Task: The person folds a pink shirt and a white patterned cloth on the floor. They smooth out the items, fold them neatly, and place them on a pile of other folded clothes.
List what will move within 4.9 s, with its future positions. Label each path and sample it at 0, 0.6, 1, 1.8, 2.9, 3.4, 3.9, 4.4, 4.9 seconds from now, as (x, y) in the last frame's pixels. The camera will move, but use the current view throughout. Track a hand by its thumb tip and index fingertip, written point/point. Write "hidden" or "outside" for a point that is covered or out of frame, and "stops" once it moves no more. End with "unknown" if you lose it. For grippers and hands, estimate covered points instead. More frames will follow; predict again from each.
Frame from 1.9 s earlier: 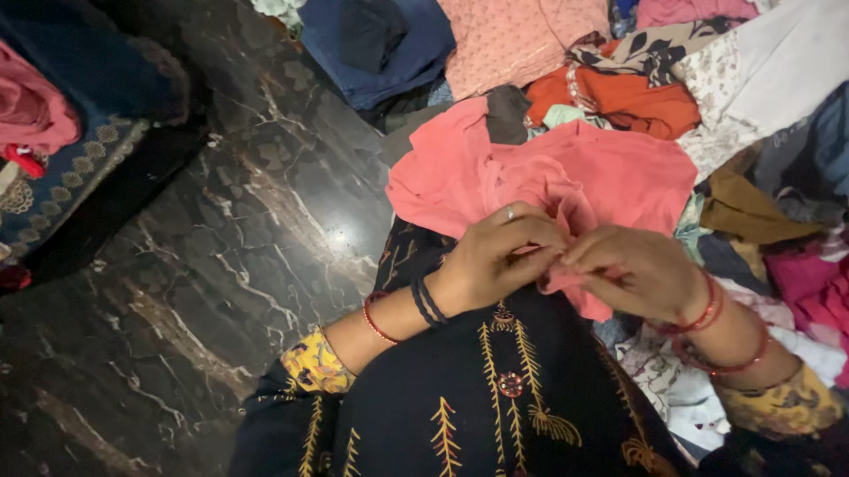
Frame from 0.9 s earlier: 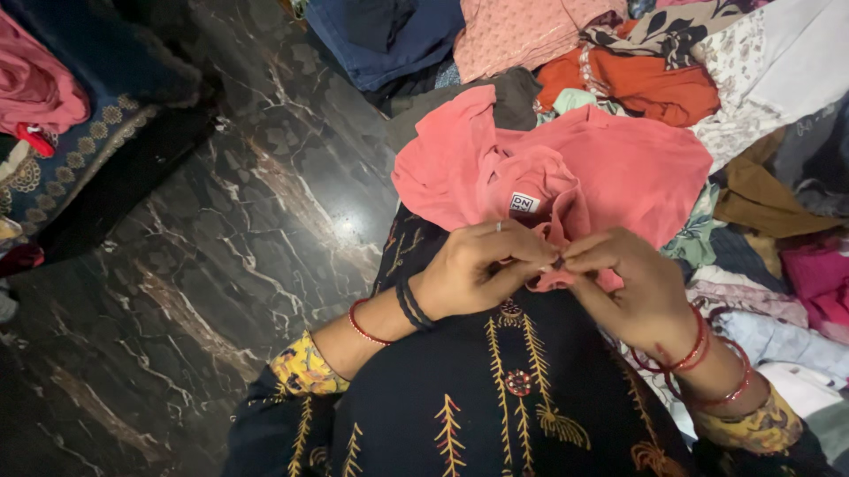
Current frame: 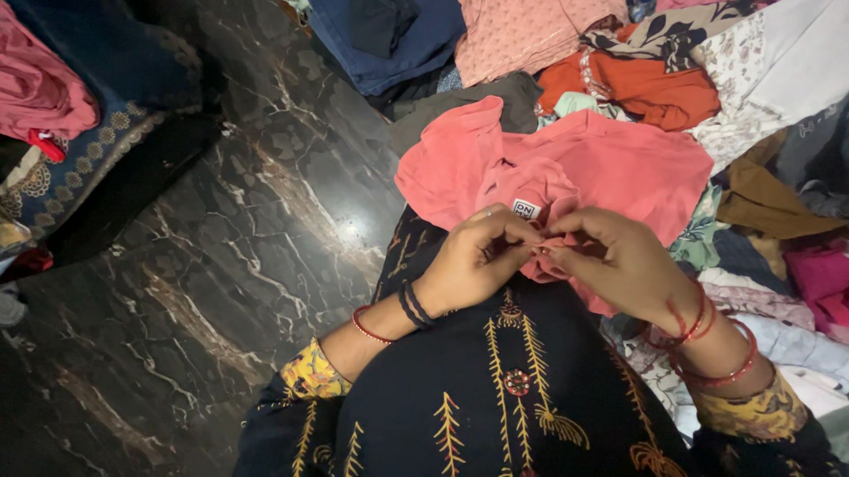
coral pink shirt: (557, 182) (565, 186) (578, 182) (577, 179) (576, 188) (584, 186) (584, 185) (582, 181) (581, 173)
left hand: (530, 253)/(535, 241) (524, 245)/(536, 233) (526, 248)/(524, 226) (526, 232)/(529, 225) (529, 244)/(519, 225) (520, 250)/(526, 235) (516, 238)/(528, 231) (524, 253)/(527, 253) (519, 248)/(511, 237)
right hand: (559, 256)/(549, 239) (556, 251)/(548, 231) (552, 247)/(547, 236) (552, 244)/(550, 233) (538, 231)/(523, 232) (534, 242)/(531, 237) (536, 246)/(533, 245) (542, 241)/(534, 251) (529, 266)/(530, 255)

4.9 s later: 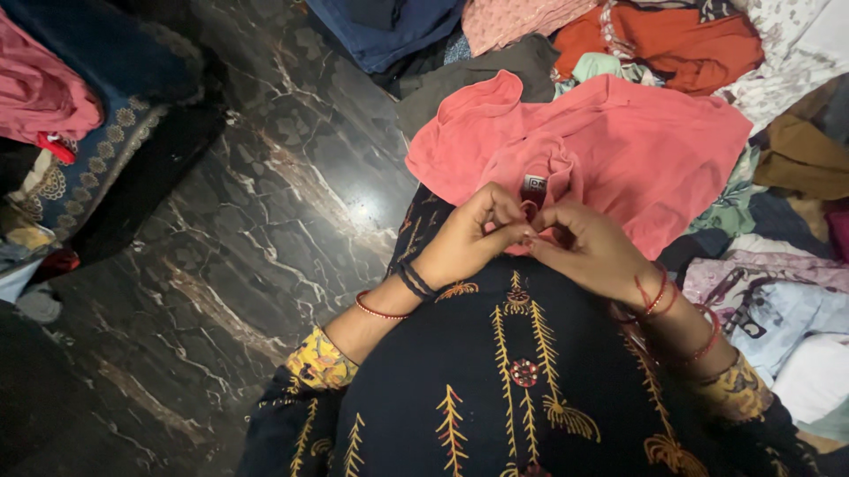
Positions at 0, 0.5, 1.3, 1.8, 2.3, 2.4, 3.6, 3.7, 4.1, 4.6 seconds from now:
coral pink shirt: (584, 148) (585, 157) (586, 168) (590, 164) (593, 157) (593, 158) (582, 155) (584, 153) (580, 173) (561, 167)
left hand: (521, 232)/(512, 220) (529, 248)/(525, 222) (522, 258)/(534, 239) (519, 253)/(531, 238) (520, 252)/(529, 234) (524, 252)/(525, 229) (525, 250)/(522, 235) (526, 252)/(529, 235) (502, 247)/(506, 231) (474, 167)/(474, 172)
right hand: (532, 249)/(532, 238) (546, 230)/(540, 227) (546, 245)/(542, 238) (536, 248)/(532, 236) (546, 258)/(543, 233) (544, 259)/(544, 238) (545, 237)/(539, 233) (548, 237)/(541, 229) (571, 265)/(568, 255) (565, 245)/(586, 241)

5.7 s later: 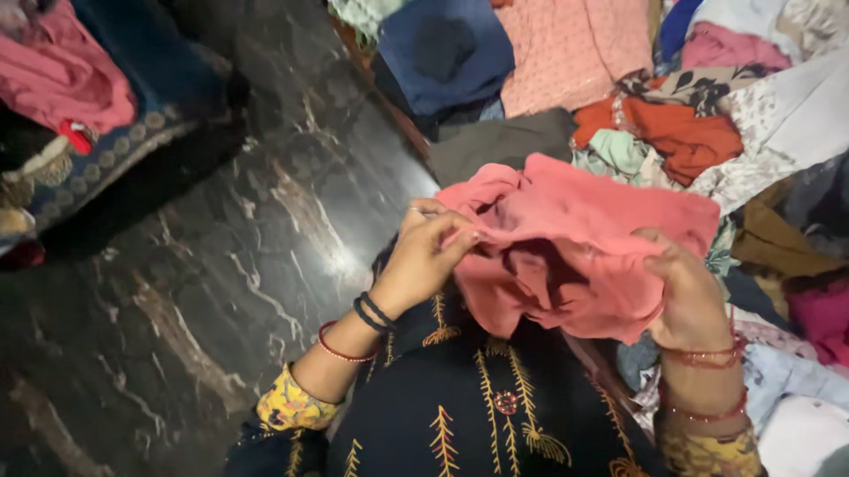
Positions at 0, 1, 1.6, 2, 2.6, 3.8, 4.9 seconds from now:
coral pink shirt: (570, 245) (442, 210) (387, 181) (399, 150) (440, 160) (435, 113) (484, 158)
left hand: (470, 238)/(470, 236) (395, 194)/(410, 199) (282, 141)/(303, 130) (322, 153)/(305, 109) (366, 187)/(380, 178) (405, 45)/(388, 27) (445, 147)/(450, 59)
right hand: (646, 263)/(630, 243) (510, 166)/(495, 171) (475, 185)/(469, 153) (480, 154)/(451, 154) (491, 159)/(475, 116) (435, 208)/(445, 187) (527, 205)/(554, 182)

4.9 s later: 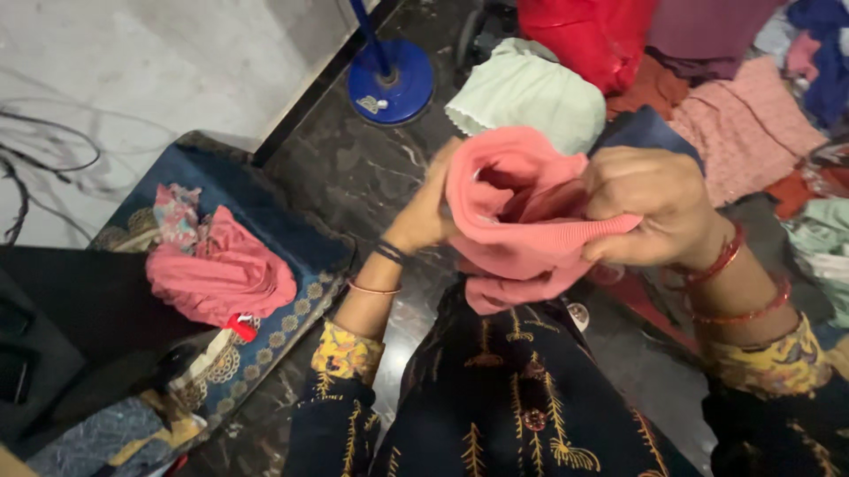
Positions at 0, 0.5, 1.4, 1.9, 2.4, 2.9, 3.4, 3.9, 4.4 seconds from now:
coral pink shirt: (524, 219) (561, 218) (546, 214) (618, 233) (628, 244) (621, 268) (625, 283) (677, 273) (651, 187)
left hand: (483, 217)/(465, 144) (491, 183)/(507, 161) (489, 172)/(489, 146) (484, 155)/(459, 144) (447, 158)/(454, 145) (426, 174)/(424, 167) (428, 173)/(423, 157) (473, 140)/(451, 100) (561, 72)/(564, 31)
right hand: (582, 253)/(601, 224) (703, 202)/(729, 189) (669, 187)/(667, 170) (836, 239)/(831, 229) outside outside outside outside (797, 169)/(803, 153)

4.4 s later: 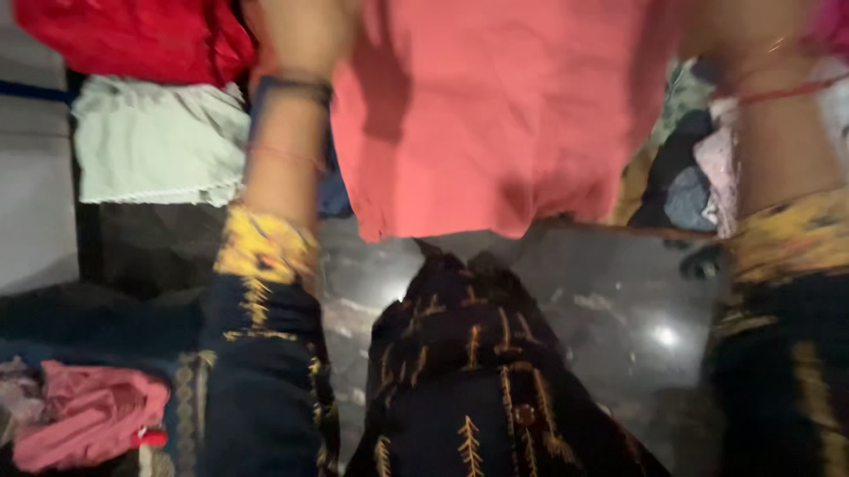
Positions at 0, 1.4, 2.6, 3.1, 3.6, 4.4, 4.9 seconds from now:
coral pink shirt: (504, 106) (505, 80) (514, 30) (484, 48) (454, 52) (443, 47) (466, 95)
left hand: (356, 20)/outside (341, 200)/(335, 198) (560, 209)/(560, 169) (553, 216)/(561, 189) (472, 200)/(471, 195) (471, 210)/(460, 206) (476, 236)/(474, 235)
right hand: (627, 25)/(626, 5) (660, 176)/(673, 211) outside outside outside (442, 23)/outside unknown

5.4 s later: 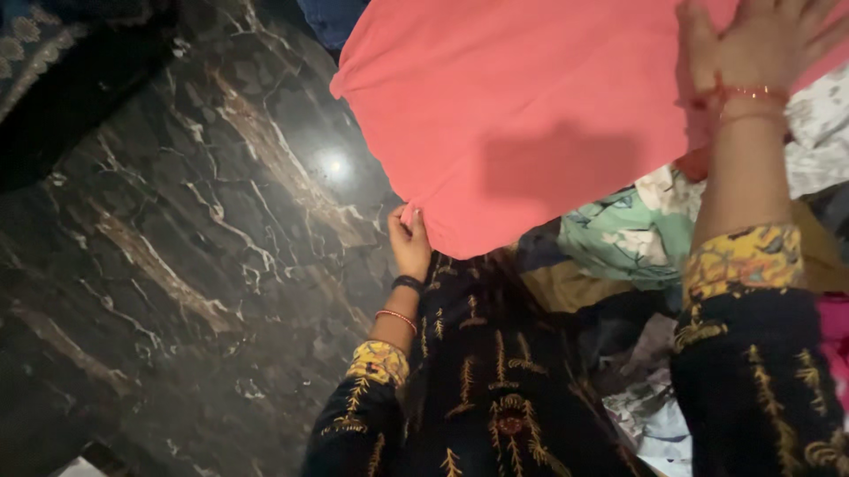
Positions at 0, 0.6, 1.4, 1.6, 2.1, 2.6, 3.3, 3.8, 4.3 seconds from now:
coral pink shirt: (557, 86) (651, 74) (629, 131) (637, 128) (573, 194) (586, 233) (501, 263) (546, 218) (649, 103)
left hand: (420, 212)/(412, 208) (466, 97)/(478, 38) (425, 174)/(424, 147) (430, 225)/(446, 188) (422, 297)/(436, 270) (396, 277)/(378, 244) (355, 279)/(379, 247) (361, 256)/(398, 257) outside
right hand: (685, 2)/outside outside unknown

